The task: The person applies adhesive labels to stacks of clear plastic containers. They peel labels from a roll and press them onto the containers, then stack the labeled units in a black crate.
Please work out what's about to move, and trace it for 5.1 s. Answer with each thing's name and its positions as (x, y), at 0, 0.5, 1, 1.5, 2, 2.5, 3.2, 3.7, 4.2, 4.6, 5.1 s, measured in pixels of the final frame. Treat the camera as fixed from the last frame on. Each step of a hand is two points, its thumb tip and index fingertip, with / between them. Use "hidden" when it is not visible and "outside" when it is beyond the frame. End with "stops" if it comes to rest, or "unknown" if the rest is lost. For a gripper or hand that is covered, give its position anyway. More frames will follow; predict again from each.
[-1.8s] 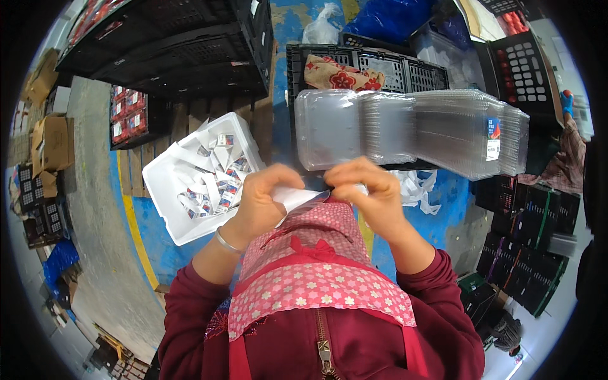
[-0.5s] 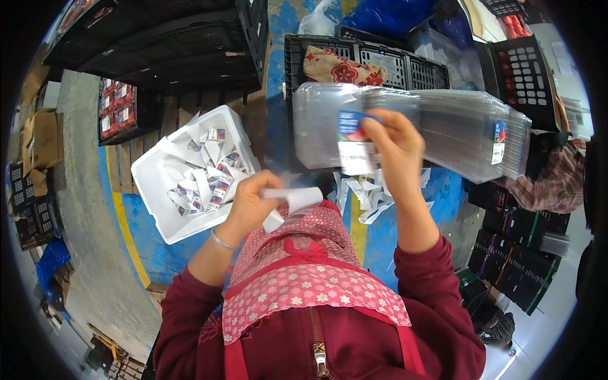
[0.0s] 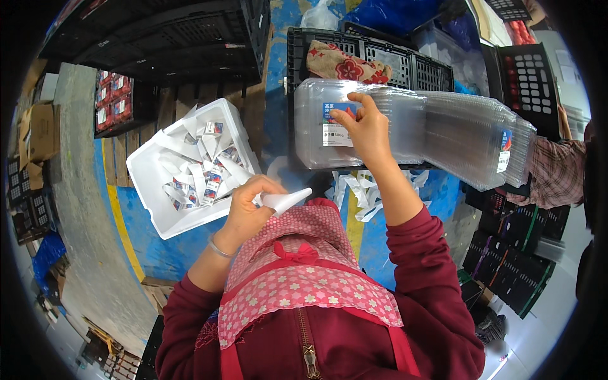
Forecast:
white label backing strip: (284, 200) (285, 178) (278, 186) (271, 224) (376, 256) (286, 234) (268, 197) (274, 217) (331, 229) (378, 234) (302, 198)
clear clamshell container: (357, 123) (364, 126) (353, 133) (534, 174) (513, 151) (513, 151) (513, 151) (513, 151) hidden hidden hidden
clear clamshell container: hidden hidden hidden (356, 130) (356, 130) (356, 130) (356, 130) (355, 134) (522, 161) (515, 152) (515, 152)
blue and white watermelon label: (339, 124) (339, 124) (325, 126) (410, 132) (506, 151) (506, 151) (506, 151) (506, 151) hidden hidden hidden
blue and white watermelon label: hidden hidden hidden hidden hidden hidden (339, 130) (331, 129) (515, 155) (508, 152) (508, 152)
left hand: (273, 206)/(279, 197) (285, 155)/(293, 144) (274, 156)/(284, 149) (274, 221)/(264, 217) (392, 253)/(389, 237) (300, 233)/(285, 229) (263, 193)/(264, 185) (290, 219)/(278, 202) (345, 218)/(346, 211) (391, 232)/(383, 208) (271, 195)/(265, 193)
right hand: (335, 112)/(350, 99) (382, 138)/(428, 116) (370, 147)/(411, 120) (528, 180)/(561, 166) (425, 227)/(438, 199) (366, 250)/(383, 204) (336, 125)/(351, 110) (369, 142)/(414, 113) (533, 167)/(555, 154) (479, 182)/(498, 163) (386, 146)/(398, 131)

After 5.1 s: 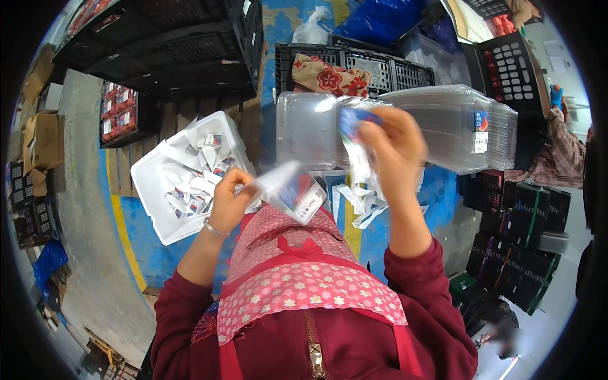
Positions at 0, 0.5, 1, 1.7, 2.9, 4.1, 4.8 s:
white label backing strip: (288, 190) (258, 192) (284, 209) (324, 204) (254, 189) (298, 189) (251, 198)
clear clamshell container: (334, 129) (334, 129) (403, 131) (497, 139) (497, 139) hidden hidden
clear clamshell container: hidden hidden hidden (355, 135) (339, 134) (494, 135) (494, 135)
blue and white watermelon label: (357, 141) (312, 131) (375, 130) (485, 137) (485, 137) hidden hidden
blue and white watermelon label: hidden hidden hidden (332, 208) (311, 132) (484, 134) (484, 134)
blue and white watermelon label: hidden hidden hidden hidden hidden (339, 177) (485, 134)
left hand: (260, 187)/(255, 185) (257, 194)/(253, 184) (297, 203)/(290, 194) (335, 201)/(324, 176) (265, 187)/(251, 174) (274, 190)/(275, 185) (260, 200)/(252, 192)
right hand: (353, 133)/(364, 120) (318, 132)/(349, 93) (414, 152)/(448, 121) (356, 202)/(361, 180) (360, 141)/(386, 115) (372, 173)/(377, 167) (341, 138)/(378, 101)

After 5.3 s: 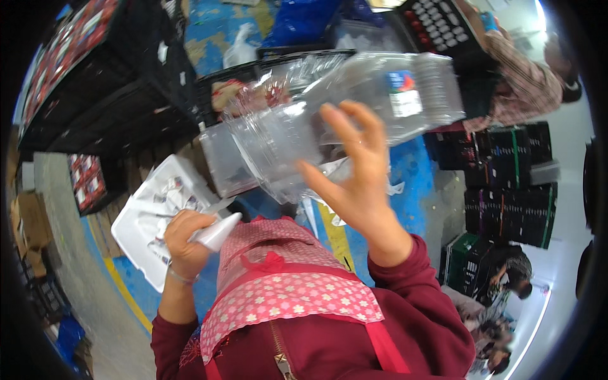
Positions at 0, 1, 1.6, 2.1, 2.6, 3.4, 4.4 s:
white label backing strip: (218, 233) (224, 211) (198, 230) (216, 234) (262, 244) (198, 243) (252, 259)
clear clamshell container: (290, 128) (422, 88) (422, 88) (422, 88) hidden hidden hidden
clear clamshell container: hidden (233, 152) (254, 146) (276, 134) (422, 83) (423, 90) (423, 90)
blue and white watermelon label: hidden (260, 194) (237, 153) (314, 117) (407, 83) (407, 93) (407, 93)
left hand: (221, 225)/(211, 219) (205, 223)/(202, 221) (193, 228)/(190, 219) (214, 235)/(213, 229) (281, 235)/(274, 225) (197, 234)/(189, 230) (253, 256)/(250, 249)
right hand: (314, 160)/(334, 108) (267, 177)/(270, 164) (259, 151)/(276, 105) (299, 156)/(312, 111) (443, 88)/(454, 70) (240, 150)/(249, 132) (293, 162)/(304, 125)

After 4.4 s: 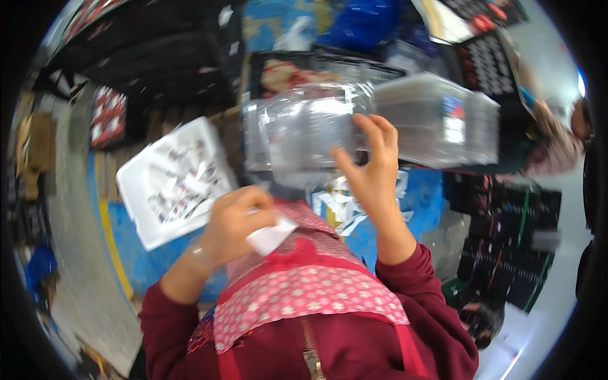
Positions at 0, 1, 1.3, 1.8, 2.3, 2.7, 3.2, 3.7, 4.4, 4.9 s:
white label backing strip: (272, 235) (263, 205) (245, 199) (244, 212) (241, 204) (223, 207) (219, 209) (268, 208) (238, 194) (215, 196)
clear clamshell container: (318, 131) (468, 117) (468, 117) (468, 117) (468, 117) (468, 117) (468, 117) hidden hidden hidden
clear clamshell container: hidden (302, 130) (302, 130) (302, 130) (302, 130) (302, 130) (304, 134) (467, 118) stops
blue and white watermelon label: hidden hidden hidden (255, 213) (285, 139) (281, 133) (275, 133) (455, 116) stops
blue and white watermelon label: hidden hidden hidden hidden hidden hidden hidden hidden (252, 178) (280, 133)
left hand: (274, 232)/(273, 223) (277, 201)/(266, 193) (246, 196)/(239, 185) (261, 214)/(237, 189) (242, 206)/(230, 201) (234, 206)/(223, 198) (240, 213)/(226, 197) (284, 200)/(278, 193) (228, 197)/(224, 182) (226, 196)/(223, 185)
right hand: (338, 151)/(358, 119) (281, 216)/(271, 175) (261, 209)/(251, 161) (266, 211)/(260, 193) (284, 136)/(296, 120) (278, 139)/(296, 106) (322, 142)/(340, 116) (481, 129)/(496, 112) (282, 186)/(287, 176) (279, 137)/(297, 107)

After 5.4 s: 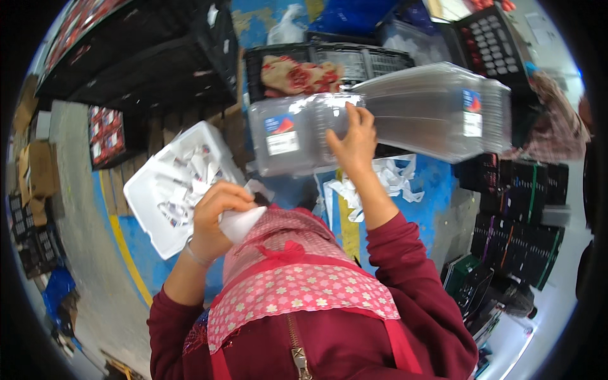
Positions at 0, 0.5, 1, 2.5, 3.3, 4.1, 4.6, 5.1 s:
white label backing strip: (241, 222) (271, 182) (281, 166) (307, 160) (363, 197) (303, 205) (266, 208) (284, 215)
tall stack of labeled clear containers: (439, 111) (439, 111) (446, 104) (418, 58) stops
short stack of unlabeled clear containers: (309, 131) (309, 131) (306, 130) (336, 128) stops
clear clamshell container: (310, 133) (474, 102) (479, 104) (439, 34) (449, 36) stops
clear clamshell container: hidden (321, 127) (303, 129) (336, 127) (341, 129) stops
blue and white watermelon label: (280, 135) (470, 105) (474, 102) (420, 26) (430, 27) stops
blue and white watermelon label: hidden hidden hidden hidden hidden hidden (277, 215) (292, 209)
left hand: (261, 217)/(249, 209) (281, 168)/(276, 166) (278, 148)/(273, 149) (298, 158)/(303, 150) (375, 192)/(381, 174) unknown
right hand: (331, 133)/(351, 104) (490, 109)/(517, 85) (494, 105)/(519, 78) (455, 48)/(478, 34) (375, 218)/(369, 166) unknown

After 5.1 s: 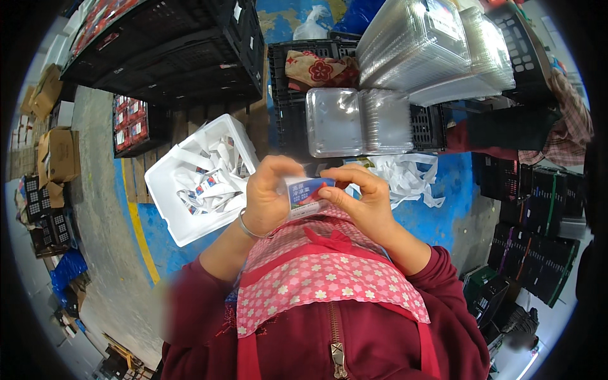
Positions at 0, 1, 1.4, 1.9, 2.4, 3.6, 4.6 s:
white label backing strip: (300, 197) (283, 187) (277, 176) (322, 152) (314, 166) (277, 186) (316, 156)
clear clamshell container: (359, 120) (359, 120) (367, 121) (465, 31) (463, 27) (463, 27) hidden
clear clamshell container: hidden hidden hidden (364, 113) (364, 113) (357, 123) (468, 29)
blue and white watermelon label: (309, 195) (336, 122) (335, 131) (445, 15) (443, 15) (443, 15) hidden
blue and white watermelon label: hidden hidden hidden (324, 155) (318, 168) (335, 122) (448, 19)
left hand: (309, 189)/(298, 173) (293, 186)/(281, 177) (295, 171)/(286, 159) (346, 149)/(337, 139) (328, 162)/(314, 143) (290, 185)/(277, 176) (336, 159)/(323, 144)
right hand: (323, 193)/(324, 173) (370, 130)/(402, 98) (390, 140)/(405, 114) (478, 42)/(494, 24) (413, 91)/(428, 71) (371, 130)/(398, 102) (348, 162)/(350, 139)

